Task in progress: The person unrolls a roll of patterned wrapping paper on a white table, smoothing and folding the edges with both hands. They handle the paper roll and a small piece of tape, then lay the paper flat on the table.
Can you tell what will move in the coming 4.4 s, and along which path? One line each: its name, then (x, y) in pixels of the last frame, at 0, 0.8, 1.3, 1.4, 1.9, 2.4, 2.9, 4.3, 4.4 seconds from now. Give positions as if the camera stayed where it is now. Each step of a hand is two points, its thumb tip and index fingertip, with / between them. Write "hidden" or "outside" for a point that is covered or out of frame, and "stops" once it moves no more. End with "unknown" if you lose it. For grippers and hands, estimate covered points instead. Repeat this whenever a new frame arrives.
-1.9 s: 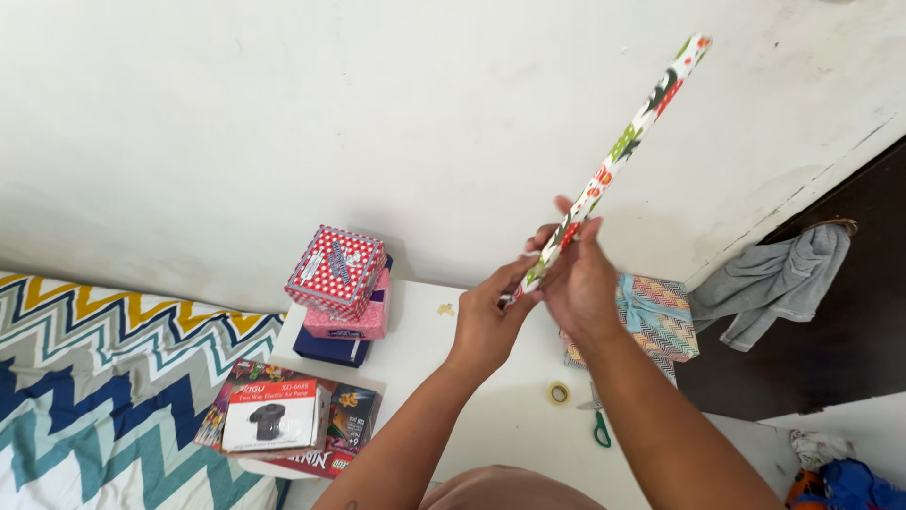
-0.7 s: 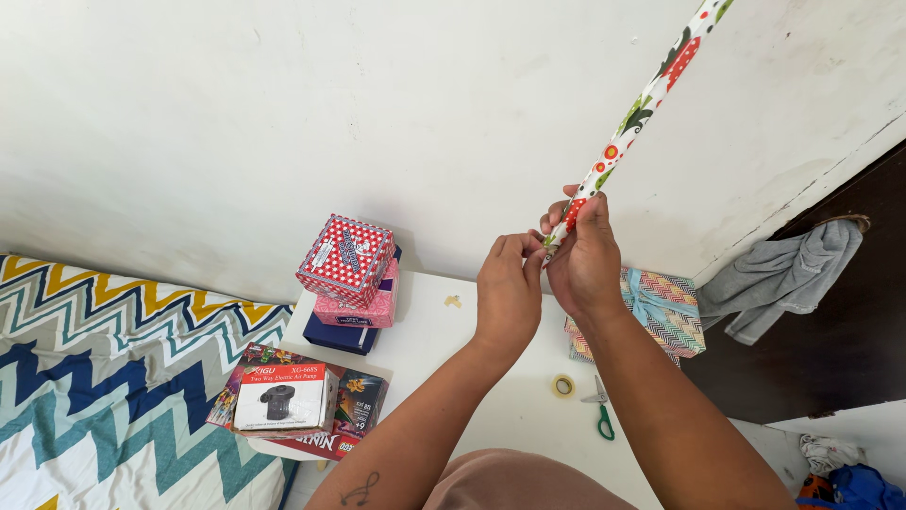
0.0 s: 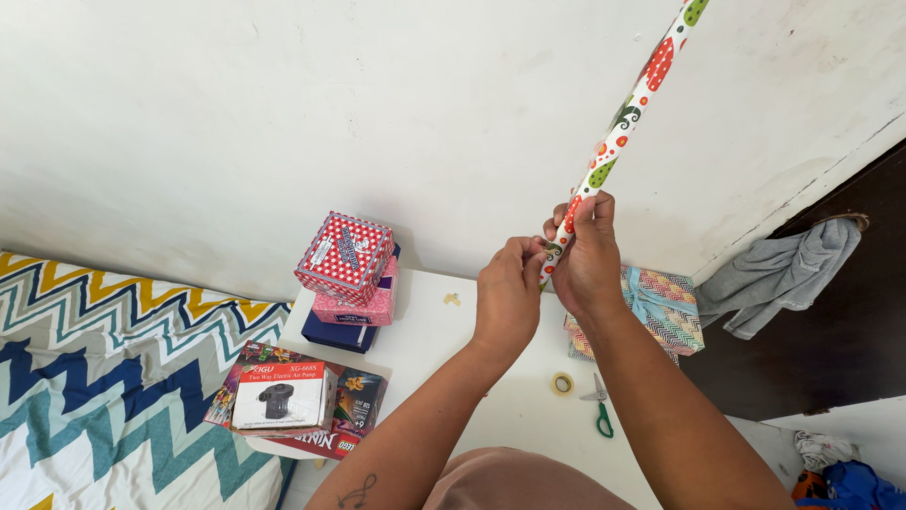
patterned wrapping paper roll: (580, 201) (608, 233) (616, 226) (616, 226) (679, 242) (613, 295) (537, 297) (566, 212) (565, 212)
small piece of tape: (549, 249) (448, 277) (436, 271) (434, 272) (455, 307) stops
left hand: (539, 251)/(537, 253) (448, 275)/(442, 280) (430, 275)/(425, 278) (427, 278)/(422, 281) (443, 282)/(478, 297) (476, 230)/(456, 240) (553, 197)/(527, 162) (533, 164)/(542, 155) (530, 166)/(541, 157)
right hand: (594, 196)/(575, 198) (621, 220)/(606, 225) (637, 216)/(616, 217) (637, 216)/(614, 216) (763, 227)/(713, 204) (707, 287)/(660, 304) (596, 236)/(594, 206) (560, 189)/(546, 171) (559, 191)/(545, 173)

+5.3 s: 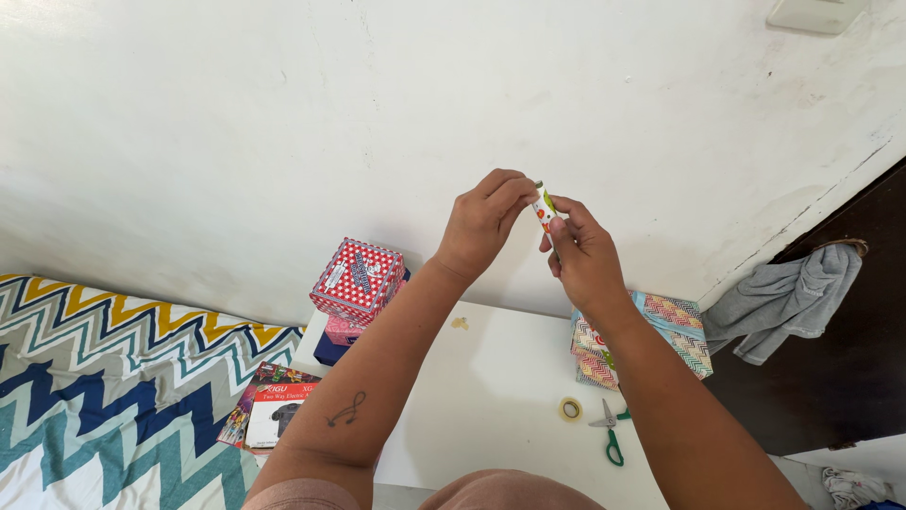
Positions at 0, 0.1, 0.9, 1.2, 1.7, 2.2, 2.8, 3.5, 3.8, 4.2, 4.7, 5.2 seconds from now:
patterned wrapping paper roll: (555, 234) (554, 233) (553, 231) (552, 228) (573, 302) (581, 310) (584, 317) (588, 348) (589, 350) (586, 348) (588, 354) (568, 314)
small piece of tape: hidden hidden hidden hidden hidden (530, 208) (528, 209) (470, 271) (467, 290) (467, 281) (469, 296) (472, 317)
left hand: (530, 196)/(530, 189) (529, 198)/(530, 189) (523, 195)/(534, 186) (522, 194)/(530, 188) (529, 199)/(522, 194) (523, 202)/(518, 199) (521, 209)/(516, 206) (465, 263)/(463, 266) (460, 284)/(460, 289) (461, 277)/(455, 281) (464, 273)/(462, 280) (569, 327)/(571, 313)
right hand: (552, 216)/(538, 202) (551, 216)/(537, 204) (553, 217)/(539, 204) (554, 218)/(540, 204) (553, 220)/(535, 211) (560, 219)/(534, 219) (564, 220)/(536, 223) (575, 237)/(542, 240) (576, 252)/(542, 257) (572, 249)/(540, 260) (580, 258)/(547, 264) (595, 221)/(603, 205)

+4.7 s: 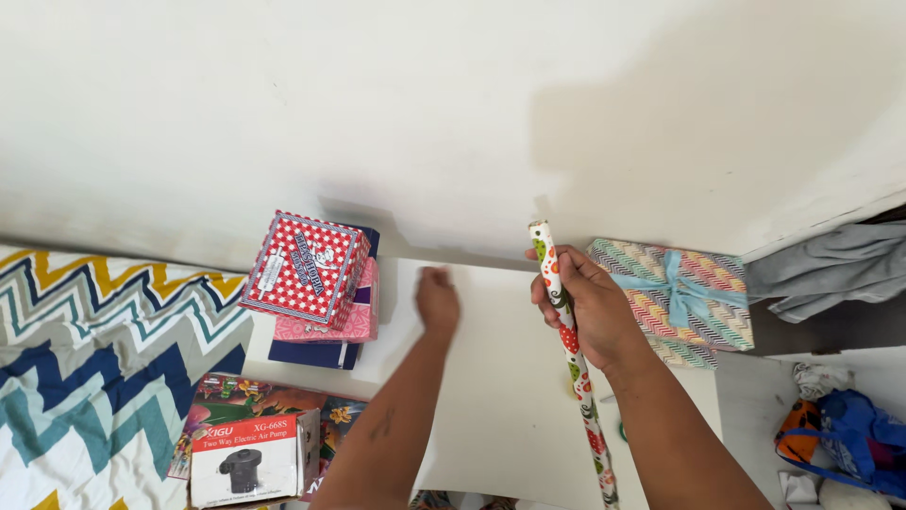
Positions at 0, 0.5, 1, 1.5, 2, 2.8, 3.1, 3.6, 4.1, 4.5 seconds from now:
patterned wrapping paper roll: (573, 354) (553, 312) (543, 312) (546, 280) (551, 282) (554, 280) (554, 279) (567, 275) (542, 259) (550, 270)
small piece of tape: (452, 293) (453, 320) stops
left hand: (448, 267)/(446, 273) (554, 325)/(556, 309) (542, 313)/(551, 301) (544, 278)/(539, 243) (529, 220)/(538, 209) (513, 191)/(523, 176) (508, 184)/(521, 168) (540, 194)/(538, 166) (511, 189)/(516, 170) (541, 233)/(526, 195)
right hand: (564, 254)/(530, 261) (579, 214)/(587, 197) (586, 214)/(578, 195) (556, 280)/(552, 243) (531, 313)/(547, 264) (540, 315)/(554, 271) (542, 315)/(556, 272) (562, 295)/(558, 265) (572, 284)/(549, 289) (571, 278)/(561, 278)

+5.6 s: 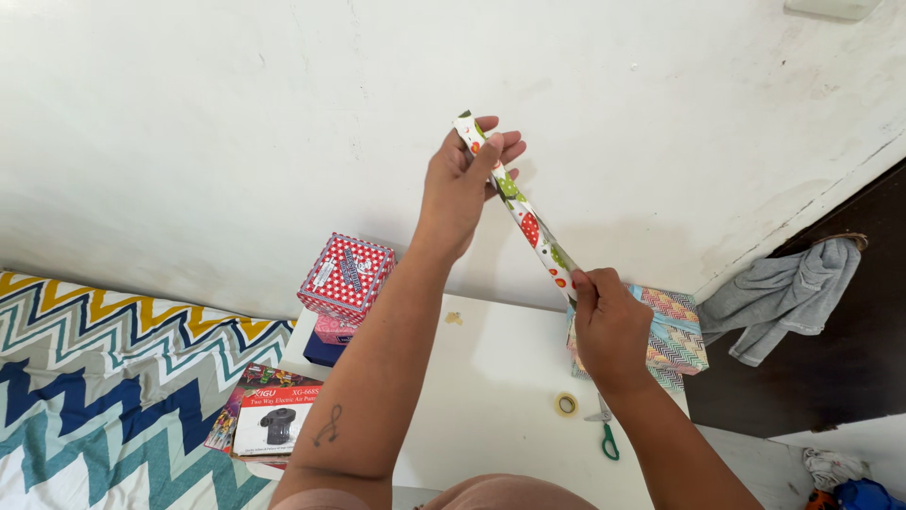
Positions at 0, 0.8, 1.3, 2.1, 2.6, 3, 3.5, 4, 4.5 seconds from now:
patterned wrapping paper roll: (563, 272) (567, 259) (596, 230) (598, 237) (596, 245) stops
left hand: (493, 141)/(494, 128) (579, 206)/(573, 187) (593, 233)/(586, 226) (605, 223)/(598, 220) (600, 217)/(598, 205) (596, 218)/(599, 208) (594, 198)/(593, 201) (603, 213)/(581, 173) (599, 197)/(602, 191)
right hand: (576, 272)/(584, 287) (565, 262)/(555, 252) (556, 270)/(551, 244) (559, 283)/(553, 257) (566, 280)/(557, 253) (572, 277)/(561, 264) (566, 282)/(558, 268) (578, 277)/(563, 260) (572, 279)/(564, 261)

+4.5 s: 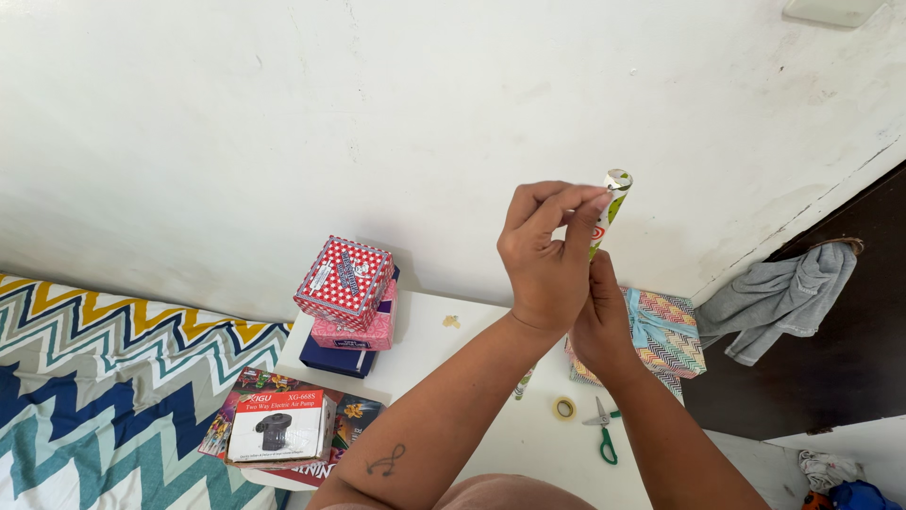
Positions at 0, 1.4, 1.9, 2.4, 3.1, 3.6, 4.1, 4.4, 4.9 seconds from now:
patterned wrapping paper roll: (593, 248) (583, 279) (593, 279) (604, 269) (609, 277) (616, 285) (613, 265) (614, 309) (610, 311)
left hand: (598, 200)/(602, 194) (604, 174)/(603, 176) (596, 186)/(595, 174) (589, 183)/(583, 189) (584, 207)/(559, 183) (598, 225)/(573, 187) (595, 221)/(571, 192) (603, 247)/(573, 204) (596, 241)/(580, 205)
right hand: (571, 281)/(562, 263) (590, 255)/(573, 257) (600, 247)/(581, 234) (596, 249)/(591, 244) (597, 251)/(593, 242) (603, 247)/(597, 238) (600, 249)/(607, 236) (602, 254)/(605, 240) (619, 251)/(599, 252)

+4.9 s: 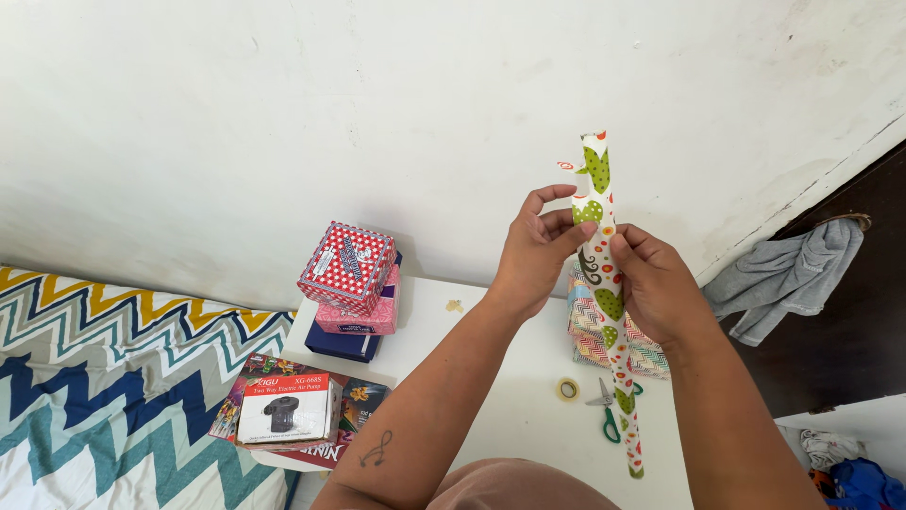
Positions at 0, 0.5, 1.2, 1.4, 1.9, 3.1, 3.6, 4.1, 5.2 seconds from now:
patterned wrapping paper roll: (609, 297) (611, 297) (606, 294) (605, 293) (613, 287) (610, 290) (606, 295) (614, 300) (629, 340)
left hand: (593, 227)/(576, 191) (595, 224)/(586, 189) (609, 216)/(596, 182) (609, 202)/(604, 187) (642, 234)/(639, 190) (638, 223)/(639, 188) (620, 205)/(625, 197) (635, 220)/(633, 212) (531, 247)/(530, 248)
right hand: (617, 237)/(596, 238) (617, 242)/(610, 240) (632, 236)/(584, 253) (633, 242)/(589, 260) (676, 238)/(603, 235) (661, 236)/(602, 222) (654, 227)/(595, 223) (659, 215)/(610, 216) (620, 259)/(610, 274)

